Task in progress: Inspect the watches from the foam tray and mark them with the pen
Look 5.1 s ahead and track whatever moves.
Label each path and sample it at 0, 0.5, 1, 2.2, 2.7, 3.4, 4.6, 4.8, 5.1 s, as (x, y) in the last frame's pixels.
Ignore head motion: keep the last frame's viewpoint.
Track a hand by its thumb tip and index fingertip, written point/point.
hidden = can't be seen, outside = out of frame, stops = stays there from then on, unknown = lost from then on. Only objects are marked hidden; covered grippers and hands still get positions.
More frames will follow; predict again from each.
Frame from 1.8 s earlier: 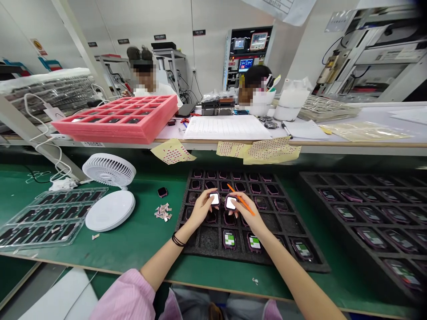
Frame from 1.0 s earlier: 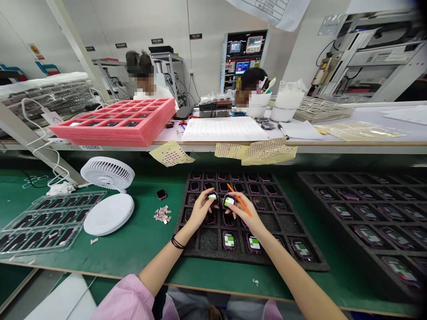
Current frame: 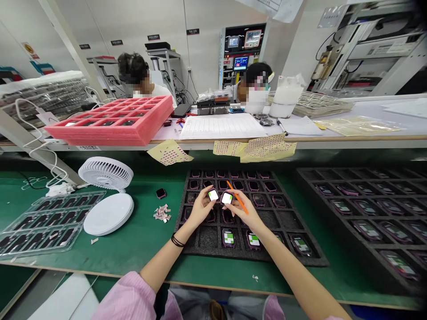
orange pen: (238, 197) (240, 198) (238, 197) (236, 197) (241, 197) (235, 204) (244, 202) (248, 202) (248, 203)
purple smartwatch: (213, 195) (212, 202) (213, 198) (213, 199) (215, 198) (216, 207) (212, 201) stops
purple smartwatch: (227, 198) (232, 203) (229, 199) (224, 199) (233, 202) (223, 205) (218, 197) stops
left hand: (217, 200)/(213, 186) (214, 195)/(215, 194) (219, 201)/(215, 190) (213, 195)/(214, 192) (223, 206)/(219, 191) (225, 213)/(225, 198) (219, 206)/(217, 190) stops
right hand: (226, 204)/(227, 193) (231, 196)/(229, 197) (226, 204)/(228, 194) (227, 204)/(225, 192) (233, 194)/(231, 196) (224, 207)/(218, 197) (247, 191)/(234, 199) (252, 192)/(237, 203) (251, 192)/(237, 203)

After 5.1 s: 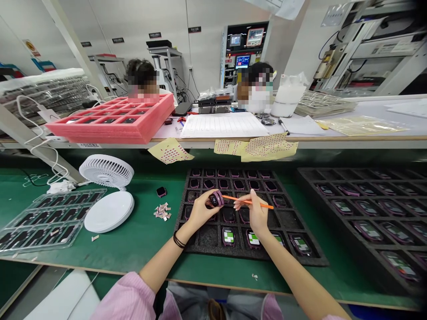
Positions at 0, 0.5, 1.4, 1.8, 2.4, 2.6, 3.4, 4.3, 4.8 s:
orange pen: (248, 202) (247, 202) (247, 204) (246, 205) (238, 198) (238, 198) (294, 199) (261, 229) (259, 212)
purple smartwatch: (213, 201) (214, 202) (215, 203) (214, 202) (218, 204) (218, 203) (243, 210) (268, 217) (268, 217)
purple smartwatch: (219, 198) (219, 199) (220, 200) (219, 200) (224, 202) (225, 202) (280, 204) (289, 218) (289, 218)
purple smartwatch: (228, 236) (228, 236) (228, 236) (228, 236) (228, 236) (228, 236) (228, 236) (231, 235) (225, 199)
purple smartwatch: (253, 238) (253, 238) (253, 238) (253, 238) (253, 238) (253, 238) (253, 238) (251, 237) (250, 219)
left hand: (220, 206)/(219, 190) (221, 207)/(219, 190) (220, 208)/(221, 192) (218, 208)/(220, 192) (227, 212)/(224, 192) (228, 212)/(223, 194) (250, 221)/(245, 204) (226, 244)/(230, 231) (229, 209)/(224, 196)
right hand: (252, 191)/(237, 202) (251, 190)/(237, 202) (250, 194)/(236, 205) (248, 194)/(235, 206) (224, 204)/(238, 206) (225, 204)/(239, 206) (277, 200)/(289, 208) (255, 227)/(250, 230) (250, 209)/(243, 208)

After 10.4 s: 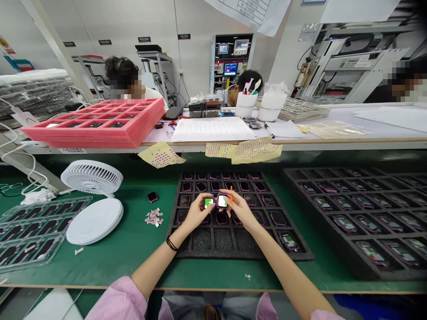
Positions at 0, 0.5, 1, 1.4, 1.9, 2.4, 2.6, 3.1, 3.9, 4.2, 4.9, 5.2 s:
orange pen: (232, 195) (231, 195) (233, 195) (232, 194) (236, 195) (234, 192) (234, 194) (230, 195) (224, 208) (222, 204) (223, 204) (231, 196)
purple smartwatch: (209, 203) (209, 200) (206, 204) (209, 200) (210, 199) (208, 198) (209, 198) (210, 201) (210, 214) (210, 212) (212, 214) (210, 210)
purple smartwatch: (222, 201) (222, 197) (226, 203) (223, 198) (230, 200) (225, 198) (226, 197) (225, 201) (218, 211) stops
left hand: (214, 204)/(212, 197) (213, 203)/(211, 194) (211, 200)/(210, 198) (214, 206)/(211, 193) (213, 204)/(211, 192) (214, 205)/(209, 191) (213, 203)/(210, 189) (217, 209)/(213, 192) (222, 221)/(218, 202) (223, 220)/(219, 202) (226, 224)/(223, 205) (223, 219)/(219, 200)
right hand: (223, 198)/(220, 191) (220, 202)/(220, 188) (224, 197)/(221, 193) (219, 205)/(220, 189) (226, 195)/(225, 191) (220, 205)/(221, 188) (221, 202)/(222, 187) (226, 194)/(221, 191) (218, 210)/(213, 202) (218, 213)/(214, 202) (215, 218)/(211, 204) (226, 198)/(219, 192)

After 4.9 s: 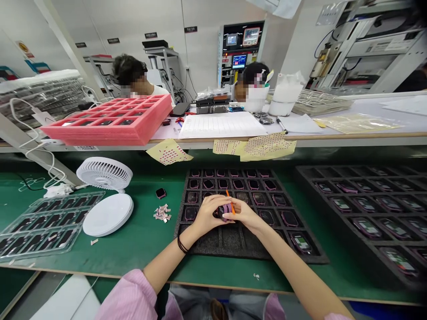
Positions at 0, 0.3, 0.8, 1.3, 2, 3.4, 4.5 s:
orange pen: (231, 202) (239, 194) (250, 199) (249, 203) (250, 204) (250, 203) (243, 201)
left hand: (234, 222)/(231, 203) (231, 217)/(226, 198) (229, 214)/(224, 197) (228, 214)/(222, 197) (230, 214)/(224, 197) (229, 213)/(224, 197) (228, 210)/(225, 194)
right hand: (222, 216)/(219, 202) (234, 196)/(227, 189) (256, 193)/(241, 201) (251, 197)/(238, 205) (244, 198)/(234, 206) (243, 197)/(233, 206) (228, 202)/(239, 201)

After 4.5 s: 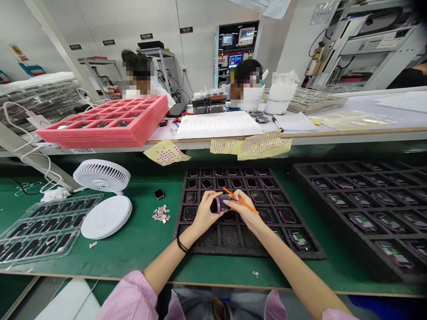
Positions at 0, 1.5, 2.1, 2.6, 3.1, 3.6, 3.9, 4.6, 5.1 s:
orange pen: (241, 200) (248, 197) (237, 206) (223, 227) (240, 214) (248, 204) stops
purple smartwatch: (216, 205) (221, 190) (218, 182) (210, 185) (211, 189) (216, 196) stops
purple smartwatch: (225, 202) (233, 194) (224, 206) (214, 229) (213, 235) stops
left hand: (227, 209)/(223, 194) (221, 195)/(220, 192) (221, 188)/(220, 182) (216, 187)/(212, 189) (216, 191)/(212, 190) (222, 196)/(220, 195) (222, 197)/(220, 197) (220, 198)/(220, 198) (218, 196)/(217, 197)
right hand: (226, 201)/(238, 200) (232, 193)/(244, 196) (221, 207)/(233, 207) (208, 231)/(221, 229) (233, 202)/(224, 208) (241, 191)/(233, 201) (244, 191)/(235, 201) stops

